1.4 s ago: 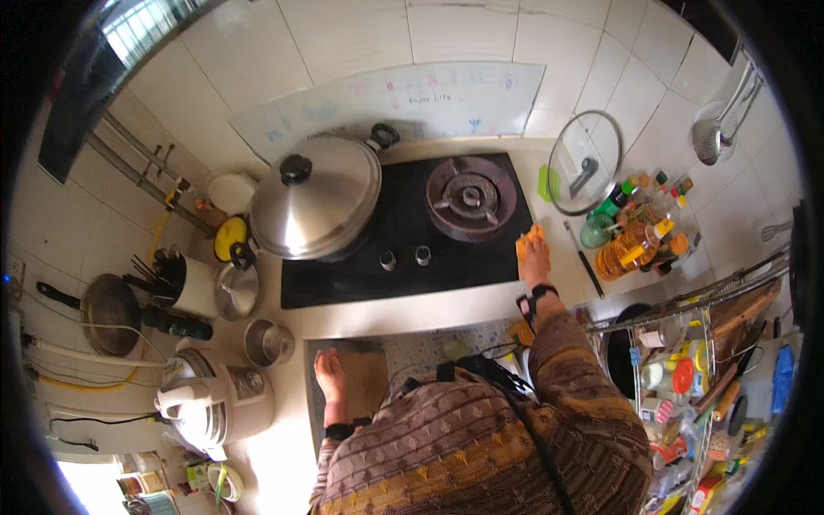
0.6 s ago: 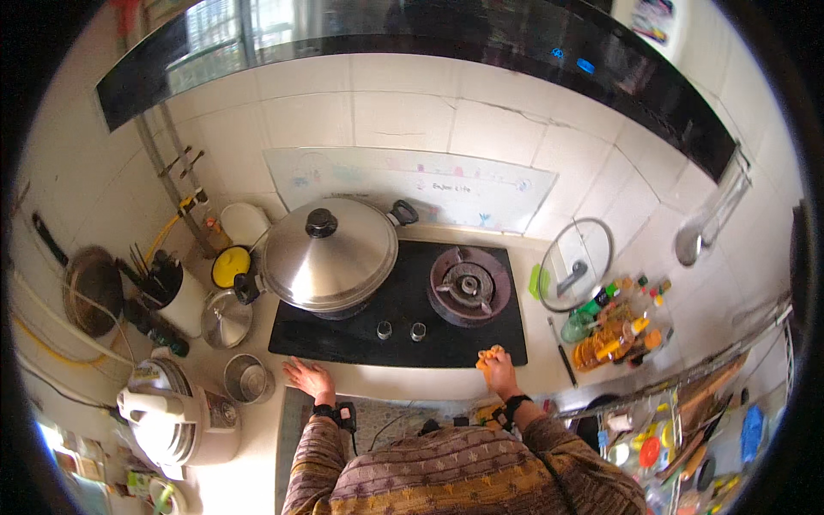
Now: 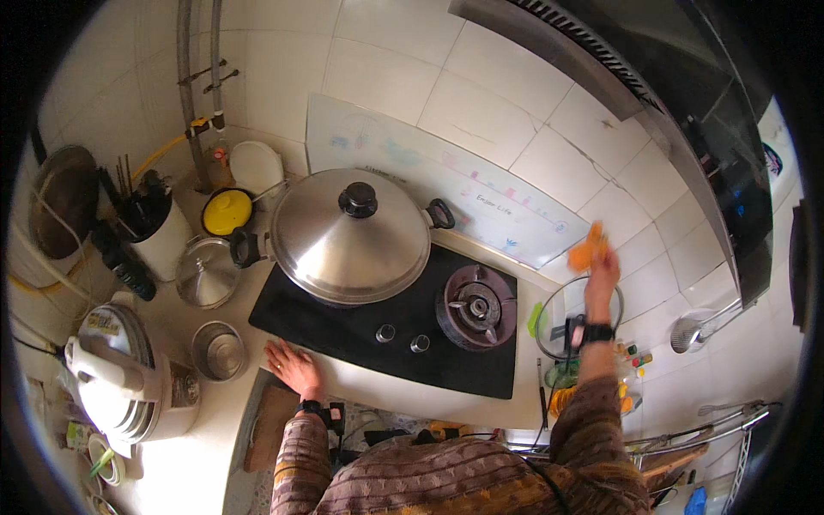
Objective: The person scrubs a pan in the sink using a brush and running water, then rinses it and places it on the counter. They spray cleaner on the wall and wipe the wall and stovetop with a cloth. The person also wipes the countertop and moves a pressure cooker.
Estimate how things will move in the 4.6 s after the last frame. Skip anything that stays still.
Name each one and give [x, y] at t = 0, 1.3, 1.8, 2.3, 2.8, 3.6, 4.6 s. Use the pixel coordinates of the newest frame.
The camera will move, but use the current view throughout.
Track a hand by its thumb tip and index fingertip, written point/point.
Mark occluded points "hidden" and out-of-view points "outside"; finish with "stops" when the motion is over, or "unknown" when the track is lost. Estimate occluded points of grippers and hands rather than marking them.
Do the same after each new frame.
orange cleaning cloth: [588, 248] [512, 37] [538, 57] [632, 155] [581, 148] [430, 33] [519, 235]
right hand: [595, 253]/[600, 243] [508, 30]/[525, 23] [541, 56]/[539, 43] [638, 149]/[648, 147] [581, 151]/[585, 137] [441, 51]/[429, 31] [540, 252]/[526, 229]

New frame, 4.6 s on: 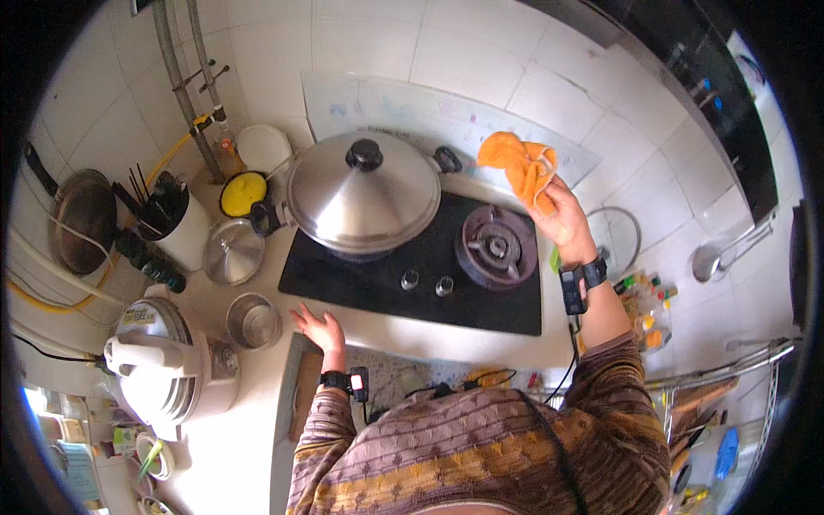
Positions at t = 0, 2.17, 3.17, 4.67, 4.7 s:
orange cleaning cloth: [520, 165] [406, 321] [375, 353] [373, 361] [372, 361]
white spray cleaner bottle: hidden [737, 369] [629, 166] [525, 118] [516, 112]
left hand: [326, 313]/[299, 302] [393, 305]/[397, 299] [361, 343]/[362, 336] [356, 354]/[354, 348] [355, 355]/[353, 349]

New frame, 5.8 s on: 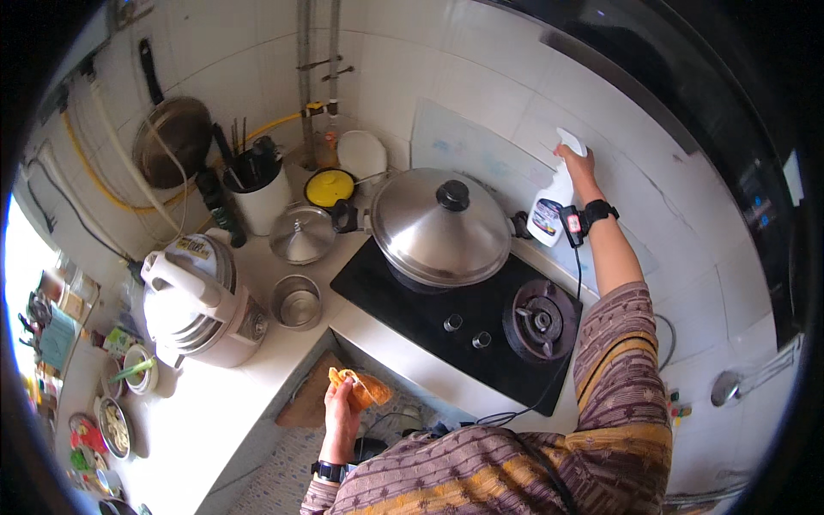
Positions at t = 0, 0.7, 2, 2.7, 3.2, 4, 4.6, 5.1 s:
orange cleaning cloth: [362, 388] [390, 375] [420, 372] [431, 381] [493, 355] [598, 336] [697, 273] [635, 192]
white spray cleaner bottle: [554, 201] [666, 314] hidden hidden hidden hidden hidden hidden
left hand: [349, 380]/[348, 375] [382, 360]/[384, 352] [415, 358]/[418, 353] [427, 365]/[431, 371] [488, 347]/[499, 337] [592, 336]/[598, 328] [397, 352]/[401, 347] [352, 311]/[334, 310]
right hand: [557, 149]/[562, 147] [701, 290]/[700, 284] unknown

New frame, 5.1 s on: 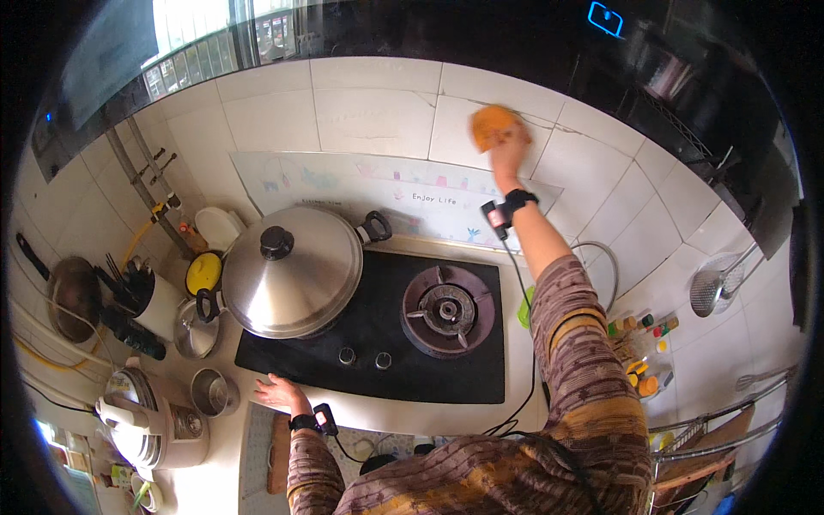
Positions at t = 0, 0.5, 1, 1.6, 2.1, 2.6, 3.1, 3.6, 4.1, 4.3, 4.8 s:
orange cleaning cloth: [493, 126] [514, 111] [534, 97] [581, 92] [436, 59] [432, 91] [430, 94] [352, 135] [487, 145] [379, 132] [254, 71]
left hand: [270, 376]/[257, 381] [286, 372]/[264, 375] stops
right hand: [497, 132]/[506, 124] [583, 108]/[591, 103] [554, 88]/[560, 79] [580, 91]/[578, 85] [426, 73]/[432, 51] [446, 102]/[431, 80] [420, 101]/[431, 95] [365, 139]/[347, 130] [496, 152]/[482, 134] [396, 135]/[379, 124] [268, 69]/[255, 62]

